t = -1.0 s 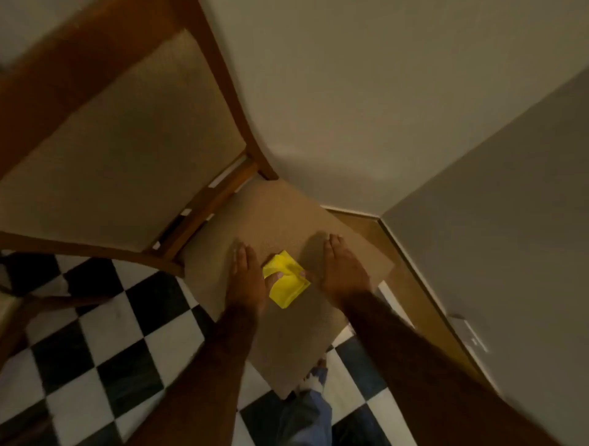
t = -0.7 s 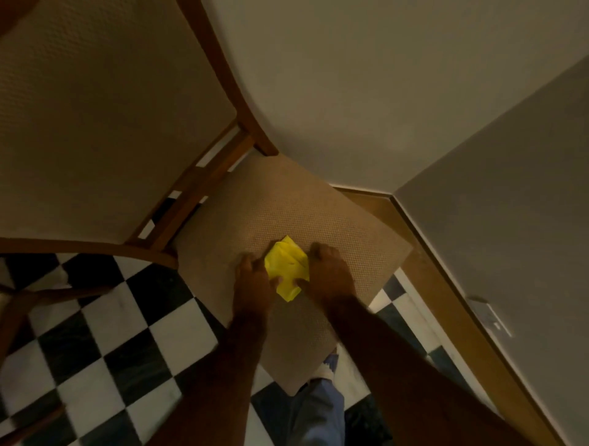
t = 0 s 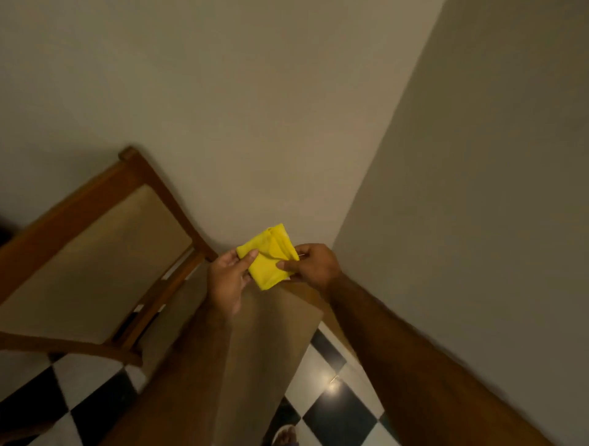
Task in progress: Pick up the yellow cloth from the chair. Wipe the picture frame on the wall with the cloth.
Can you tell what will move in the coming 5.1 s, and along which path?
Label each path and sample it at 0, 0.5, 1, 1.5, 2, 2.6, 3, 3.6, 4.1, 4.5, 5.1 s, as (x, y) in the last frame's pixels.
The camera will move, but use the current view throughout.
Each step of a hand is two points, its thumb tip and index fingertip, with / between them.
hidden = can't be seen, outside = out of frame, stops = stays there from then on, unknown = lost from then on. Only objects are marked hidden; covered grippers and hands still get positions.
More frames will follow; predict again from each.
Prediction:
folded yellow cloth: (269, 257) outside hidden hidden hidden hidden hidden hidden hidden hidden hidden
left hand: (256, 254)/(259, 247) outside unknown
right hand: (278, 267)/(283, 264) outside unknown

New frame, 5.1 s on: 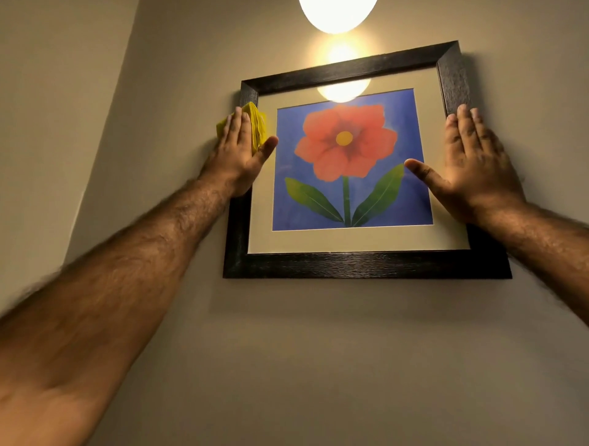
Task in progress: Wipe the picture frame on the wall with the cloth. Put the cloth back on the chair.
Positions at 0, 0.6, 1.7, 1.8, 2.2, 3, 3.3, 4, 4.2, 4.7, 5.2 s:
folded yellow cloth: (245, 128) (235, 228) (238, 189) (239, 189) (236, 186) (136, 204) outside hidden hidden hidden hidden
left hand: (272, 145)/(242, 119) (262, 248)/(236, 205) (227, 171)/(236, 159) (233, 171)/(236, 157) (232, 175)/(218, 181) (112, 195)/(111, 193) outside unknown
right hand: (412, 159)/(460, 113) (412, 159)/(460, 113) (413, 160)/(462, 113) (412, 160)/(461, 113) (413, 161)/(459, 114) (137, 222)/(174, 214) outside/(27, 364) unknown

